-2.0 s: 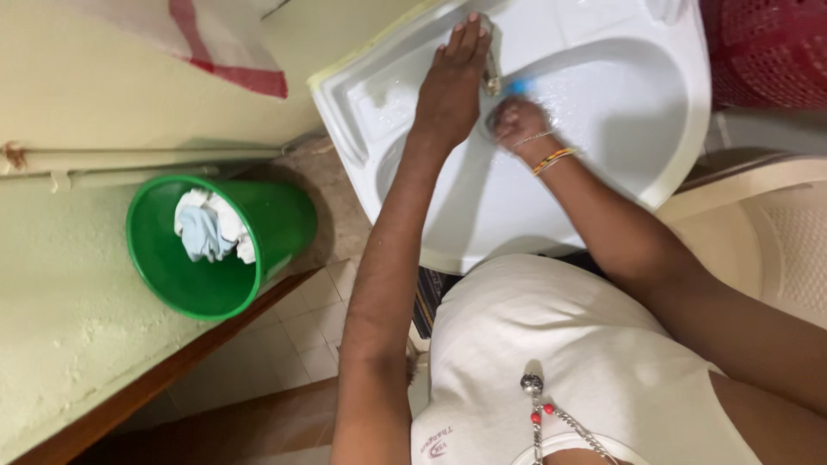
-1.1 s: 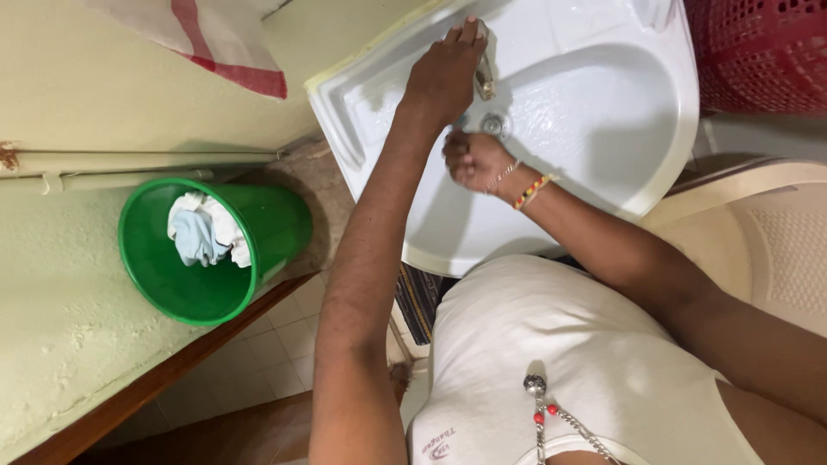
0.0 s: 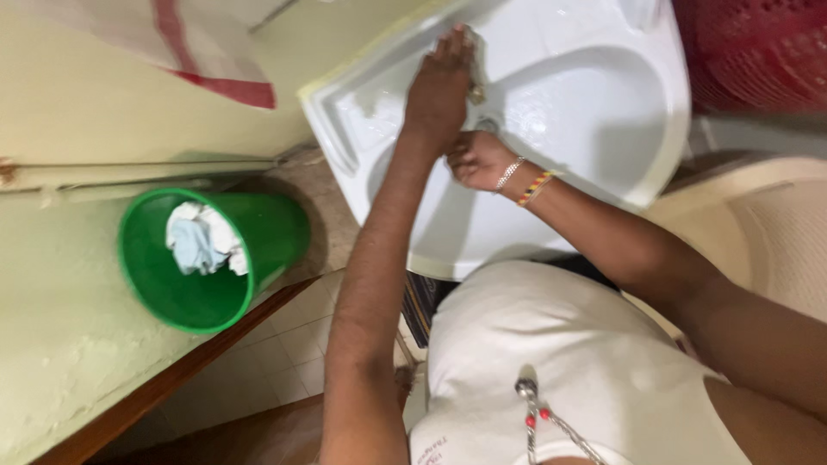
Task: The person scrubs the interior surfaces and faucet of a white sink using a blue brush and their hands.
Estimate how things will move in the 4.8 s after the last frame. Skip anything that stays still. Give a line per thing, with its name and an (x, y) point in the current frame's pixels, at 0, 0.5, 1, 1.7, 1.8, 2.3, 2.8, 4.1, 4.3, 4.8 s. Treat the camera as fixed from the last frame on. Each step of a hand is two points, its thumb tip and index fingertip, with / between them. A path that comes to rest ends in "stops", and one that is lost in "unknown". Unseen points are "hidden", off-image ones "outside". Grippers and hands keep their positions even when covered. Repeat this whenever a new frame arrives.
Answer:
blue scrub brush: (494, 97) (496, 96) (515, 72) (479, 30) (510, 9) (488, 49) (503, 19) outside outside (529, 53)
right hand: (460, 135)/(472, 137) (498, 112)/(501, 119) (535, 86)/(540, 100) (508, 37)/(513, 39) (544, 14)/(546, 14) (512, 75)/(515, 76) (522, 31)/(536, 24) (610, 0)/(615, 8) (593, 4)/(599, 2) (544, 70)/(556, 84)

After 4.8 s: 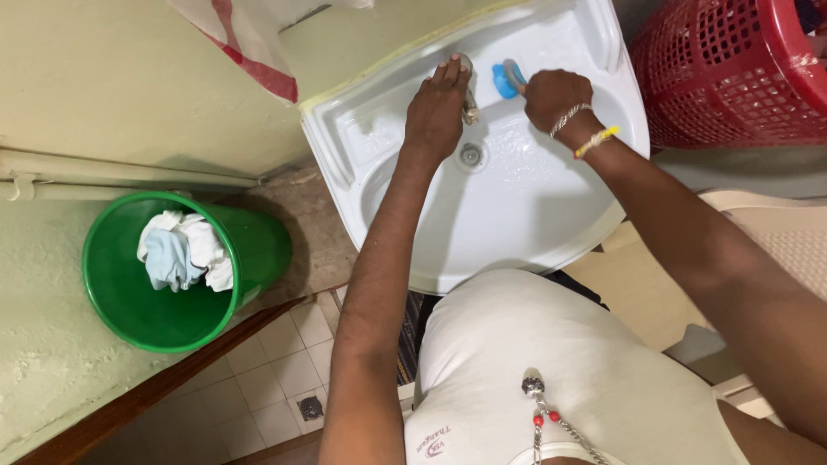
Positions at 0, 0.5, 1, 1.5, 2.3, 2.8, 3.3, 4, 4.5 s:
blue scrub brush: (512, 80) (481, 93) (481, 79) (515, 66) (569, 42) (582, 61) (480, 87) (473, 101) (492, 151)
left hand: (443, 104)/(461, 66) (442, 108)/(462, 66) (443, 105)/(463, 62) (441, 102)/(465, 60) (433, 108)/(460, 62) (435, 105)/(457, 61) (429, 104)/(461, 58) (431, 107)/(458, 63) (501, 173)/(514, 184)
right hand: (525, 95)/(536, 109) (491, 95)/(513, 109) (494, 87)/(510, 97) (538, 81)/(543, 88) (582, 66)/(583, 72) (592, 80)/(596, 89) (497, 98)/(503, 106) (490, 108)/(499, 117) (509, 182)/(513, 153)

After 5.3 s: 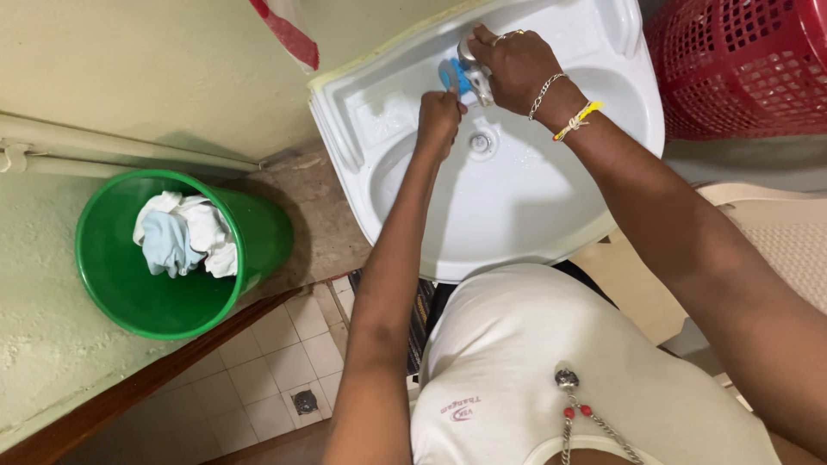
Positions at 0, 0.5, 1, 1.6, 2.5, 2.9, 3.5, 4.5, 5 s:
blue scrub brush: (452, 79) (465, 93) (467, 95) (468, 91) (364, 109) (427, 74) (351, 118) (438, 146) (578, 70)
left hand: (453, 83)/(462, 110) (463, 102)/(471, 123) (466, 111)/(474, 130) (467, 108)/(479, 122) (373, 139)/(375, 139) (433, 102)/(430, 105) (364, 143)/(372, 148) (446, 175)/(444, 183) (464, 100)/(464, 51)
right hand: (496, 77)/(474, 44) (502, 85)/(476, 49) (498, 77)/(473, 38) (505, 81)/(475, 41) (503, 87)/(474, 41) (497, 89)/(471, 42) (488, 96)/(467, 48) (457, 160)/(455, 176) (573, 93)/(576, 101)

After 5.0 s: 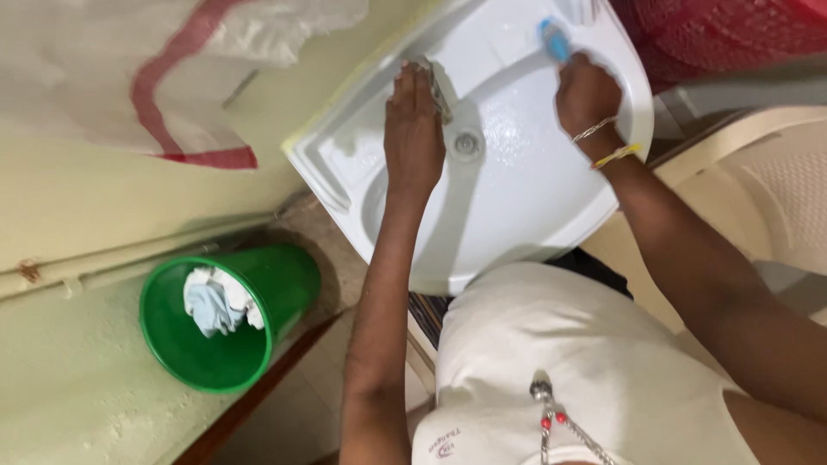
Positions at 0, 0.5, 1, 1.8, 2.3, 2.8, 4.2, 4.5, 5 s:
blue scrub brush: (557, 44) (512, 70) (552, 32) (430, 153) (415, 184) hidden (528, 88) (442, 157) (497, 98)
left hand: (434, 115)/(419, 71) (432, 114)/(431, 69) (414, 111)/(426, 61) (421, 101)/(432, 70) (430, 99)/(441, 80) (431, 102)/(441, 64) (431, 111)/(449, 64) (431, 109)/(448, 60) (429, 110)/(440, 65)
right hand: (556, 70)/(563, 76) (530, 83)/(531, 85) (570, 57)/(580, 63) (448, 158)/(452, 160) (423, 180)/(427, 186) (425, 186)/(429, 187) (514, 100)/(517, 110) (457, 163)/(464, 160) (472, 124)/(478, 128)

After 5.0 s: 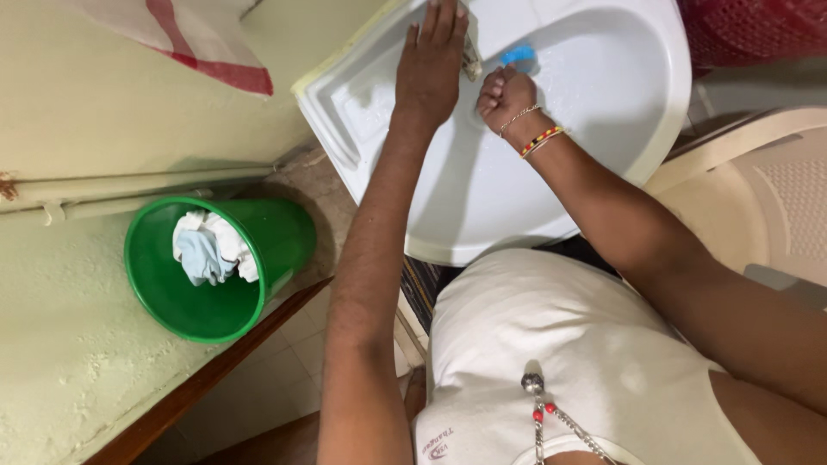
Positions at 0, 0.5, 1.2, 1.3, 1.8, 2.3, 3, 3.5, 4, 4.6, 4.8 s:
blue scrub brush: (516, 58) (460, 92) (493, 81) (477, 89) (576, 33) (535, 50) (495, 71) (480, 83) (464, 95) (470, 89) (500, 74)
right hand: (487, 86)/(492, 91) (459, 104)/(470, 113) (479, 94)/(484, 100) (462, 109)/(469, 109) (542, 62)/(554, 64) (514, 75)/(524, 79) (485, 91)/(490, 96) (425, 150)/(433, 151) (469, 109)/(467, 118) (474, 98)/(478, 107) (449, 119)/(460, 121)

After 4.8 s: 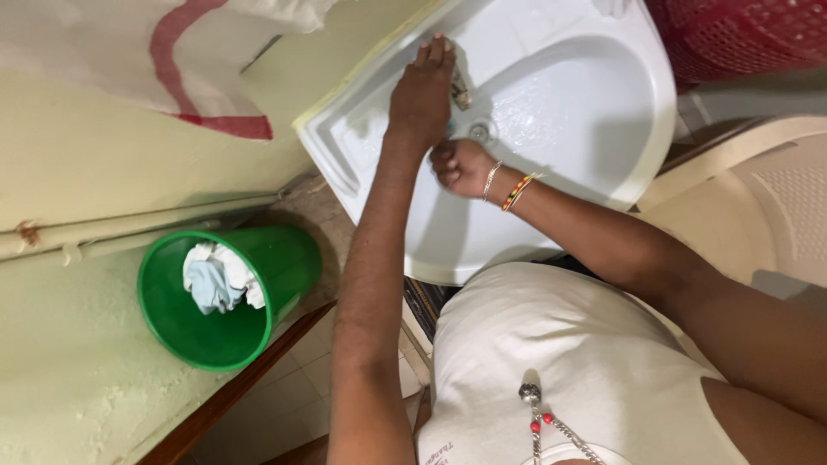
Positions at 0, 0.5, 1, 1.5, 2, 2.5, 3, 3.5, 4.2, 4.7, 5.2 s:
blue scrub brush: (493, 97) (573, 55) (569, 55) (570, 60) (572, 65) (498, 189) (472, 143) (485, 119) (449, 139) (544, 79) (439, 167)
right hand: (446, 140)/(457, 141) (566, 66)/(573, 71) (587, 76)/(597, 67) (590, 141)/(587, 143) (608, 92)/(613, 92) (518, 183)/(511, 183) (498, 143)/(496, 145) (508, 129)/(508, 129) (464, 149)/(463, 142) (567, 90)/(566, 87) (449, 169)/(449, 169)

